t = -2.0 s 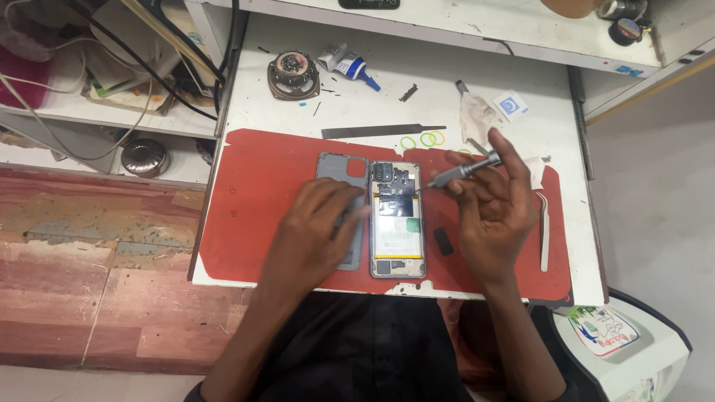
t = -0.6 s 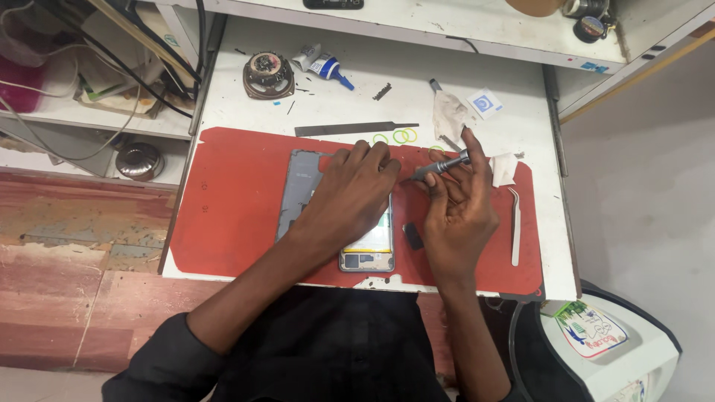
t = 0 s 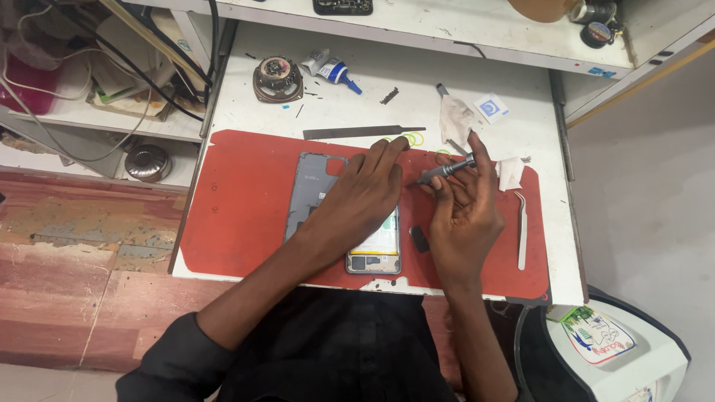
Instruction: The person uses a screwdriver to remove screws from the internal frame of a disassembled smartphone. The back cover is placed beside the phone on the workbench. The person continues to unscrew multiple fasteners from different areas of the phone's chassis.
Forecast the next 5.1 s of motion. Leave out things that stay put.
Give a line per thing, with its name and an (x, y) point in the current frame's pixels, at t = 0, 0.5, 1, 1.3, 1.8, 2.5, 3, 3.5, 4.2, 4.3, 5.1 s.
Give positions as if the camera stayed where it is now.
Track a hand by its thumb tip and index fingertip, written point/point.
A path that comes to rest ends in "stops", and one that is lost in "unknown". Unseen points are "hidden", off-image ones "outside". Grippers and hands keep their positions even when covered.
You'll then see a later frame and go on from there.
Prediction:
gray precision screwdriver: (442, 171) (435, 174) (432, 173) (412, 172) (392, 171) (382, 169) (395, 166) stops
left hand: (380, 187)/(382, 177) (382, 191)/(387, 172) (352, 190)/(344, 177) (317, 207)/(312, 199) (301, 205)/(301, 197) (284, 200)/(296, 193) (291, 200)/(298, 193) (294, 199)/(300, 188) (310, 202)/(311, 182) (314, 197)/(318, 182) (371, 206)/(371, 178)
right hand: (441, 175)/(472, 134) (434, 179)/(461, 139) (433, 178)/(461, 138) (403, 180)/(425, 140) (390, 177)/(411, 136) (405, 175)/(380, 144) (403, 177)/(405, 131) (405, 173)/(410, 133) (399, 182)/(406, 141) (426, 179)/(410, 136) (399, 177)/(416, 132)

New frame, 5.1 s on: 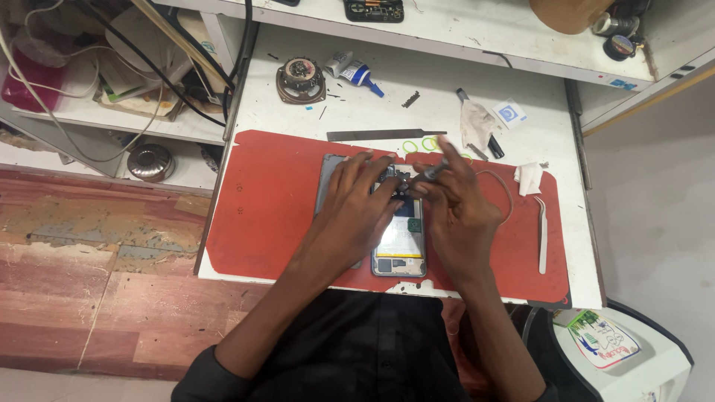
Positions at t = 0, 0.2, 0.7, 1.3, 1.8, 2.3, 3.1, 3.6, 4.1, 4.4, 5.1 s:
gray precision screwdriver: (427, 175) (443, 169) (436, 168) (448, 165) (420, 171) (415, 168) (417, 167) (417, 166) (419, 166) (414, 169) (402, 170)
left hand: (398, 208)/(398, 181) (385, 197)/(385, 181) (399, 203)/(398, 181) (392, 193)/(393, 180) (349, 217)/(345, 210) (346, 210)/(342, 202) (339, 205)/(336, 198) (339, 206)/(336, 197) (343, 205)/(339, 199) (369, 209)/(364, 195) (364, 206)/(358, 195)
right hand: (429, 181)/(450, 138) (441, 173)/(474, 131) (434, 175)/(458, 132) (447, 172)/(481, 129) (421, 177)/(442, 134) (400, 178)/(418, 144) (421, 178)/(423, 144) (410, 178)/(426, 137) (426, 179)/(428, 135) (417, 180)/(431, 132) (401, 178)/(426, 130)

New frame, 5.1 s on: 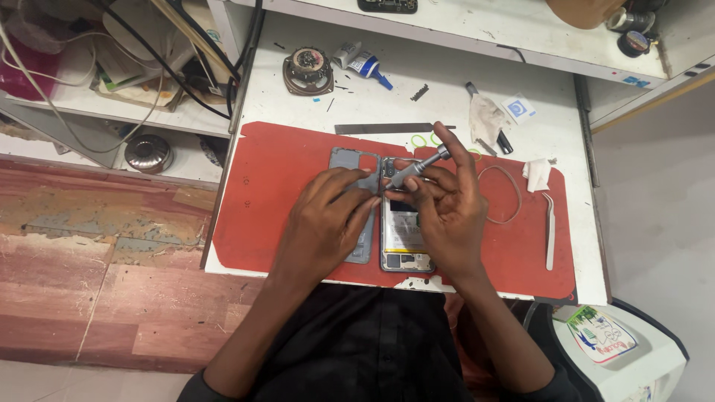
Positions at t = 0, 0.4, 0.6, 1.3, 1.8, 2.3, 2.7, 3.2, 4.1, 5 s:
gray precision screwdriver: (414, 169) (420, 165) (418, 165) (412, 159) (402, 163) (397, 164) (392, 165) (408, 161) (416, 163) (416, 164)
left hand: (373, 205)/(367, 194) (353, 213)/(347, 201) (355, 213)/(348, 202) (337, 199)/(334, 193) (342, 203)/(339, 196) stops
right hand: (413, 177)/(441, 127) (420, 173)/(446, 127) (418, 173)/(442, 128) (418, 164)/(416, 130) (408, 171)/(400, 135) (400, 189)/(363, 154) (390, 171)/(390, 137) (413, 171)/(412, 129) (426, 176)/(422, 131) (426, 179)/(420, 133)

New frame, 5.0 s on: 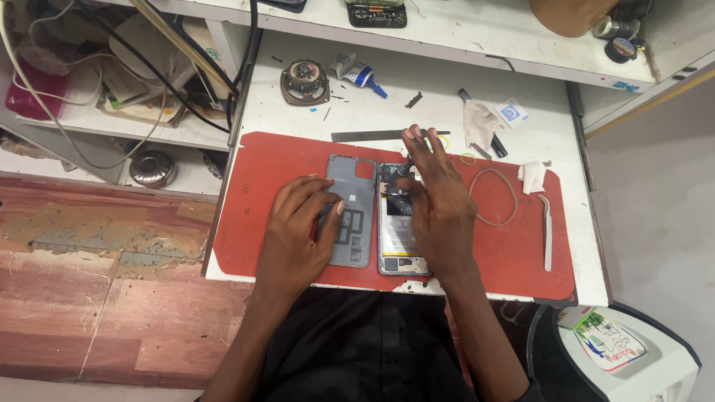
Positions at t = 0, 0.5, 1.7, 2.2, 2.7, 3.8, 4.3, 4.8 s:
gray precision screwdriver: (408, 168) (409, 165) (451, 235) (449, 251) (447, 254) (456, 222) (436, 240) (442, 229)
left hand: (339, 208)/(336, 201) (347, 212)/(344, 201) (348, 217)/(339, 208) (330, 199)/(333, 192) (333, 202)/(330, 195) (414, 269)/(408, 237) stops
right hand: (418, 182)/(409, 138) (433, 188)/(412, 136) (438, 237)/(450, 196) (405, 274)/(419, 213) (404, 263)/(421, 215) (441, 226)/(481, 183) (428, 243)/(439, 223) (444, 230)/(453, 211)

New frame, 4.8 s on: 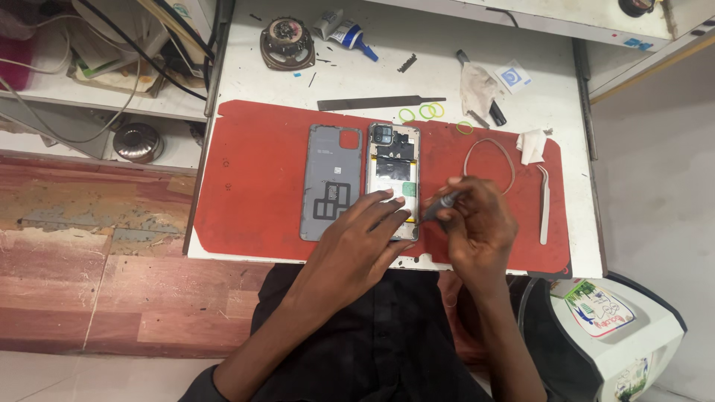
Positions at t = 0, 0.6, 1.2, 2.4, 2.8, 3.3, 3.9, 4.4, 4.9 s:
gray precision screwdriver: (440, 204) (433, 214) (436, 216) (441, 217) (442, 215) (442, 215) (461, 207) (443, 208) (426, 227)
left hand: (410, 249)/(406, 215) (409, 249)/(408, 210) (418, 254)/(416, 210) (418, 251)/(420, 212) (425, 251)/(420, 213) (427, 252)/(417, 215) (420, 240)/(420, 217) (336, 201)/(328, 193) (333, 197)/(323, 190)
right hand: (442, 205)/(452, 184) (429, 224)/(436, 201) (457, 210)/(445, 198) (439, 233)/(457, 199) (453, 217)/(459, 195) (462, 211)/(458, 189) (455, 212)/(493, 170) (433, 212)/(459, 166) (411, 240)/(430, 212)

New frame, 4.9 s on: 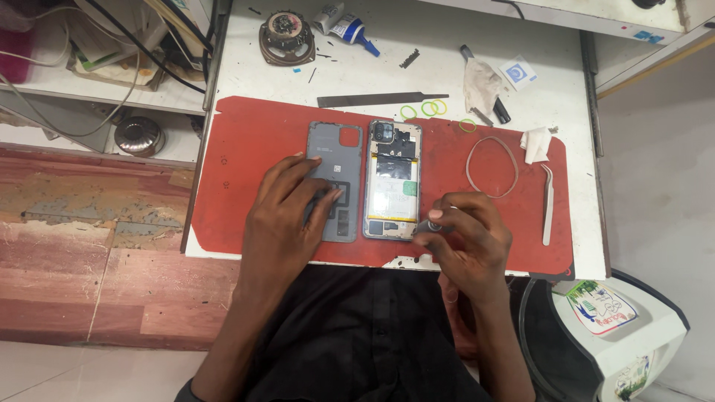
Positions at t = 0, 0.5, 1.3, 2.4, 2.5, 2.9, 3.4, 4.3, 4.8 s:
left hand: (335, 195)/(325, 188) (410, 252)/(410, 224) (424, 228)/(446, 214) (436, 260)/(423, 211) (440, 266)/(431, 209) (439, 265)/(426, 204) (393, 240)/(390, 239) (399, 234)/(426, 208) (416, 251)/(414, 227)
right hand: (414, 240)/(434, 212) (421, 233)/(436, 210) (459, 262)/(437, 219) (430, 238)/(444, 218) (448, 225)/(441, 216) (451, 222)/(441, 205) (453, 224)/(446, 207) (461, 219)/(454, 198) (434, 233)/(451, 201)

